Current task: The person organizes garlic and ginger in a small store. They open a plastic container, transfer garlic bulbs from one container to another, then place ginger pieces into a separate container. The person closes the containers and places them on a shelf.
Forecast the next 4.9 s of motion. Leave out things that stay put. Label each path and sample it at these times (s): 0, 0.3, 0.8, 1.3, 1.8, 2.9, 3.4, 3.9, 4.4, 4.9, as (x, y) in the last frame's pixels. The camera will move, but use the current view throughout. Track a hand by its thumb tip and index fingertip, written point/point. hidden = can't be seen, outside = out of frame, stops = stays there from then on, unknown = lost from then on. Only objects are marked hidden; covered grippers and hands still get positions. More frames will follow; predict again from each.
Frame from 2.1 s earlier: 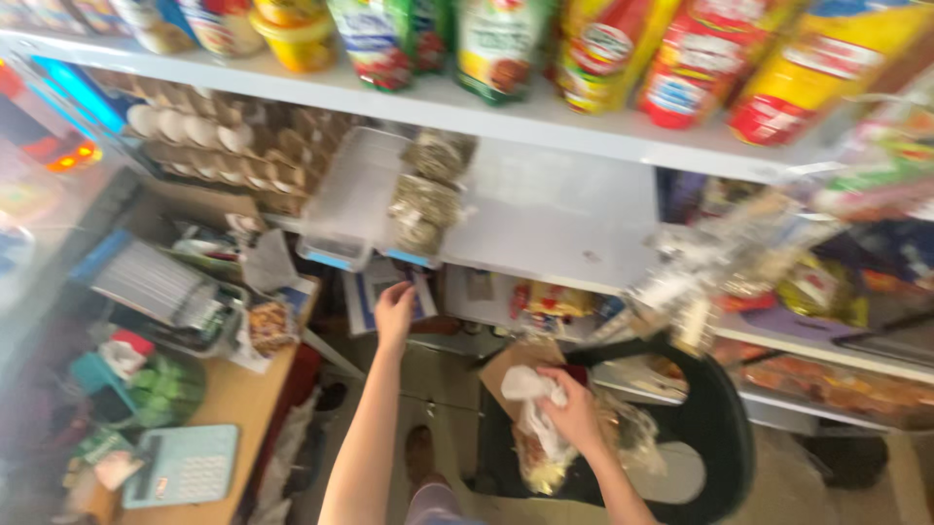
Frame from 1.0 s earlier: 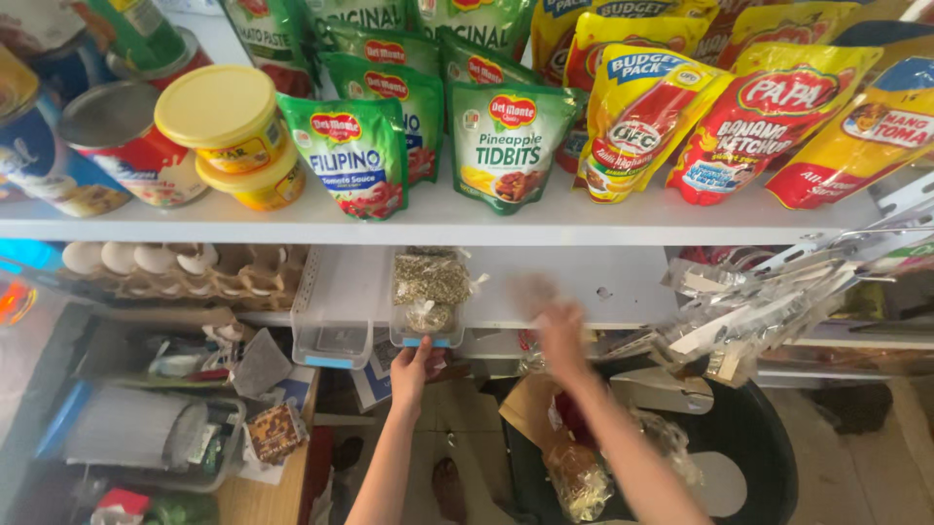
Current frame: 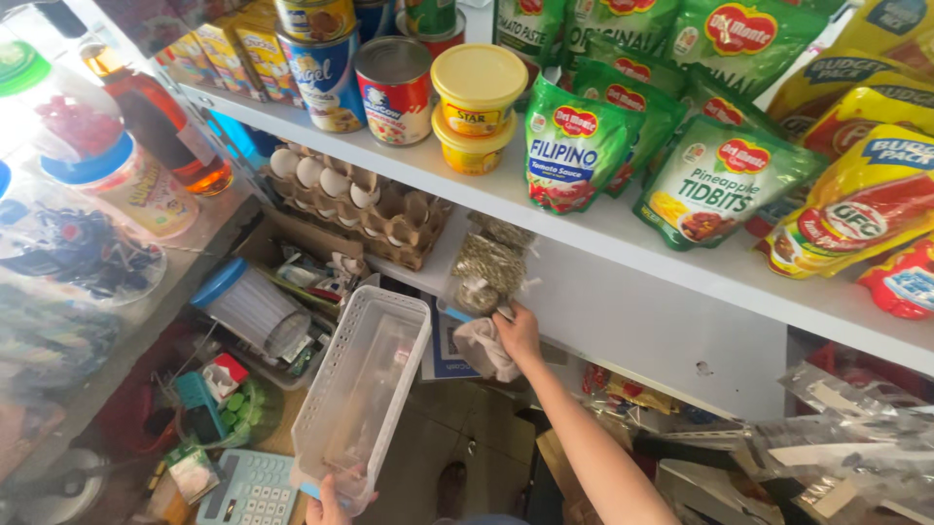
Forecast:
white cleaning cloth: (485, 347) (486, 342) (630, 517) (617, 430) outside outside stops
clear container of bagged dried herbs: (487, 270) (468, 262) (476, 267) stops
clear plastic container with blue clip: (362, 394) (384, 411) (550, 290) (539, 307) stops
left hand: (327, 468)/(335, 449) (334, 493)/(333, 466) (541, 330)/(524, 327) (494, 370)/(494, 368) outside outside outside outside outside outside
right hand: (498, 312)/(501, 300) (484, 311)/(489, 303) (627, 468)/(621, 459) (615, 412)/(627, 394) outside/(429, 518) outside outside outside outside outside

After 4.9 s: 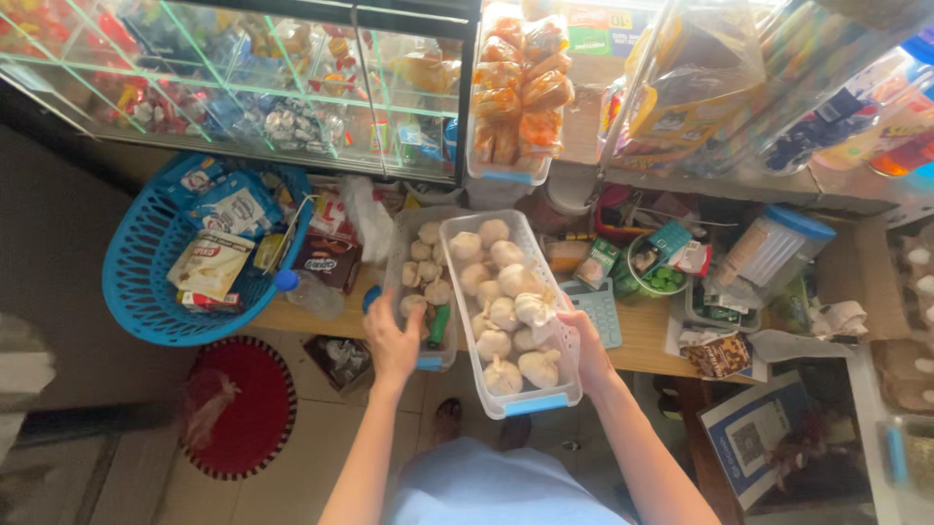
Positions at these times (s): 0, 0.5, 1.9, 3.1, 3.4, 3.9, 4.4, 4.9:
white cleaning cloth: (500, 307) (500, 307) (500, 307) (496, 311) (592, 349) (628, 436) (764, 492) outside
clear plastic container with blue clip: (509, 311) (394, 295) (370, 264) (415, 283) (484, 308) (592, 403) (735, 429) outside
batch of garlic bulbs: (505, 306) (400, 295) (419, 274) stops
left hand: (418, 310)/(397, 291) (356, 292)/(343, 265) (401, 275)/(338, 224) (419, 340)/(372, 254) (457, 330)/(438, 266) (569, 393)/(568, 355) (662, 423)/(677, 392) outside/(836, 512)
right hand: (563, 321)/(539, 293) (438, 313)/(414, 309) (412, 332)/(409, 291) (503, 329)/(507, 311) (607, 354)/(608, 334) (635, 429)/(630, 404) (773, 482)/(768, 465) outside

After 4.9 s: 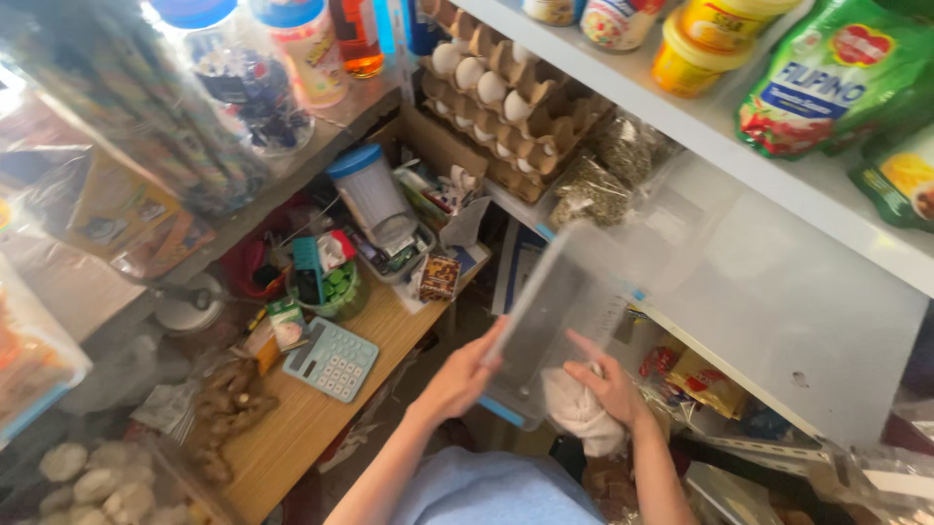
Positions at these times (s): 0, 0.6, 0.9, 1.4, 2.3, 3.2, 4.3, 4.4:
white cleaning cloth: (581, 408) (718, 425) (712, 369) (448, 366) (310, 379) (314, 330) (322, 320) (322, 320)
clear plastic container with blue clip: (674, 233) (660, 224) (512, 324) (338, 459) (331, 471) (304, 457) (296, 449) (298, 449)
clear plastic container with blue clip: (562, 324) (749, 339) (705, 292) (620, 312) hidden hidden hidden hidden
small knobby ginger piece: hidden hidden hidden hidden (221, 391) (283, 473) (273, 468) (275, 468)
cluster of ginger pieces: (226, 413) (226, 413) (226, 413) (226, 413) (226, 413) (226, 413) (212, 382) (217, 382)
left hand: (496, 366)/(497, 318) (623, 258)/(616, 264) (434, 366)/(446, 355) outside outside outside outside outside
right hand: (572, 368)/(572, 335) (741, 380)/(743, 380) (726, 325)/(729, 332) (416, 344)/(419, 349) (224, 393)/(209, 391) (319, 352)/(297, 342) (243, 385)/(217, 390) (249, 386)/(223, 389)

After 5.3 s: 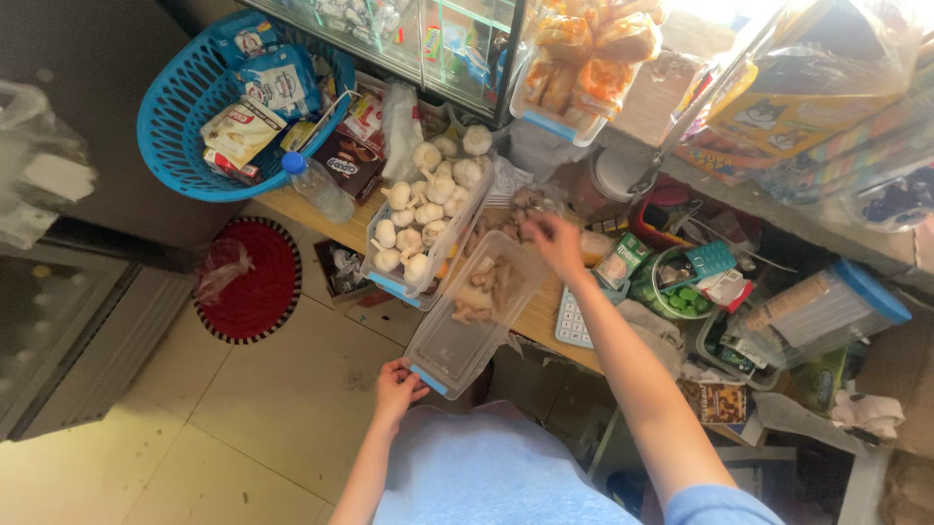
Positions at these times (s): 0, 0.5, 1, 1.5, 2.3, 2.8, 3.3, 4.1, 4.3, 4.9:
clear plastic container with blue clip: (476, 314) (468, 317) (459, 319) (464, 321) (502, 298) (500, 296) (501, 296) (502, 297) (501, 302) (464, 337)
small knobby ginger piece: (470, 311) (464, 314) (459, 311) (458, 318) (474, 343) (473, 342) (475, 344) (473, 344) (475, 348) (438, 373)
cluster of ginger pieces: (496, 277) (488, 281) (476, 292) (482, 291) (510, 266) (504, 274) (509, 265) (510, 263) (512, 258) (483, 301)
left hand: (414, 374)/(407, 361) (408, 376)/(400, 363) (406, 378)/(399, 363) (407, 382)/(399, 368) (451, 367)/(445, 357) (449, 365)/(443, 356) (450, 366)/(444, 356) (451, 367)/(445, 356) (452, 368)/(445, 360) (414, 386)/(405, 377)
right hand: (527, 227)/(528, 221) (533, 228)/(539, 218) (479, 266)/(484, 261) (515, 232)/(510, 210) (488, 297)/(493, 270) (517, 266)/(512, 257) (496, 317)/(493, 294) (486, 325)/(489, 318) (486, 294)/(485, 285) (454, 246)/(473, 206)

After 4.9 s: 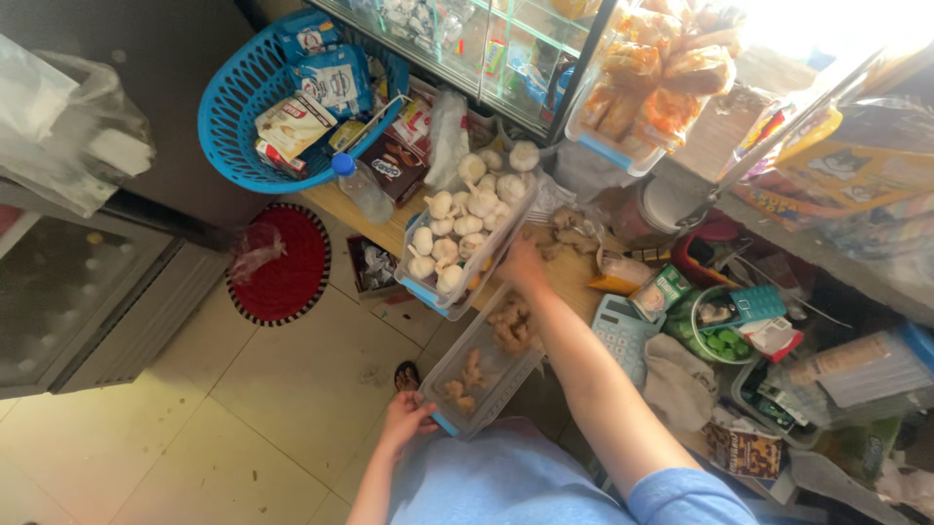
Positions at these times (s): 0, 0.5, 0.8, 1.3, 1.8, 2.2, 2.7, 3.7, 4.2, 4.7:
clear plastic container with blue clip: (489, 360) (503, 347) (523, 327) (493, 355) (513, 339) (512, 334) (496, 342) (519, 312) (504, 328) (498, 332)
small knobby ginger piece: (458, 394) (469, 389) (490, 370) (461, 401) (483, 386) (478, 381) (463, 390) (491, 360) (473, 375) (469, 378)
cluster of ginger pieces: (511, 325) (520, 314) (537, 297) (515, 325) (523, 305) (530, 304) (513, 309) (534, 280) (520, 296) (515, 300)
small clear plastic bag of ginger: (576, 227) (576, 227) (576, 227) (576, 227) (576, 227) (576, 227) (573, 229) (572, 233) (575, 219) (569, 256)
left hand: (433, 404)/(424, 393) (442, 398)/(435, 390) (466, 379)/(458, 370) (435, 409)/(428, 399) (459, 392)/(450, 381) (456, 388)/(449, 380) (442, 397)/(435, 388) (466, 373)/(461, 358) (448, 387)/(443, 371) (447, 378)/(437, 361)
right hand: (489, 268)/(513, 230) (566, 248)/(561, 238) (572, 293)/(562, 286) (556, 264)/(560, 251) (535, 328)/(534, 314) (586, 264)/(588, 258) (568, 243)/(576, 233) (555, 270)/(550, 256) (565, 238)/(562, 213) (570, 257)/(561, 259)

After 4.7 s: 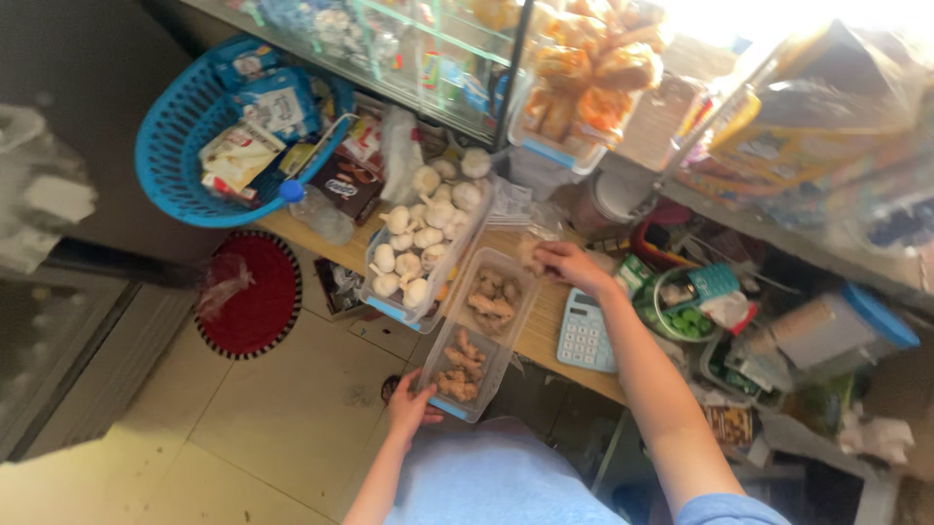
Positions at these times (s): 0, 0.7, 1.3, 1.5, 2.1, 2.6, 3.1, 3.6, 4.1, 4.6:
white cleaning cloth: (677, 376) (677, 376) (677, 376) (677, 376) (677, 376) (677, 376) (677, 376) (617, 411) (580, 440) (532, 437)
clear plastic container with blue clip: (479, 334) (533, 368) outside outside outside outside stops
clear plastic container with blue clip: hidden outside outside outside outside outside (513, 434) (499, 379) (528, 401) (549, 414)
small knobby ginger piece: (455, 385) (488, 421) outside outside outside hidden hidden hidden hidden hidden
cluster of ginger pieces: (492, 299) (561, 328) outside outside outside outside stops
left hand: (433, 388)/(422, 372) (464, 405)/(475, 375) outside outside outside outside (543, 470)/(542, 464) (509, 470)/(493, 433) (548, 522)/(535, 471) outside/(574, 486)
right hand: (538, 252)/(531, 254) (537, 425)/(564, 387) outside outside outside outside outside outside/(676, 524) (596, 511)/(603, 489) outside/(574, 490)

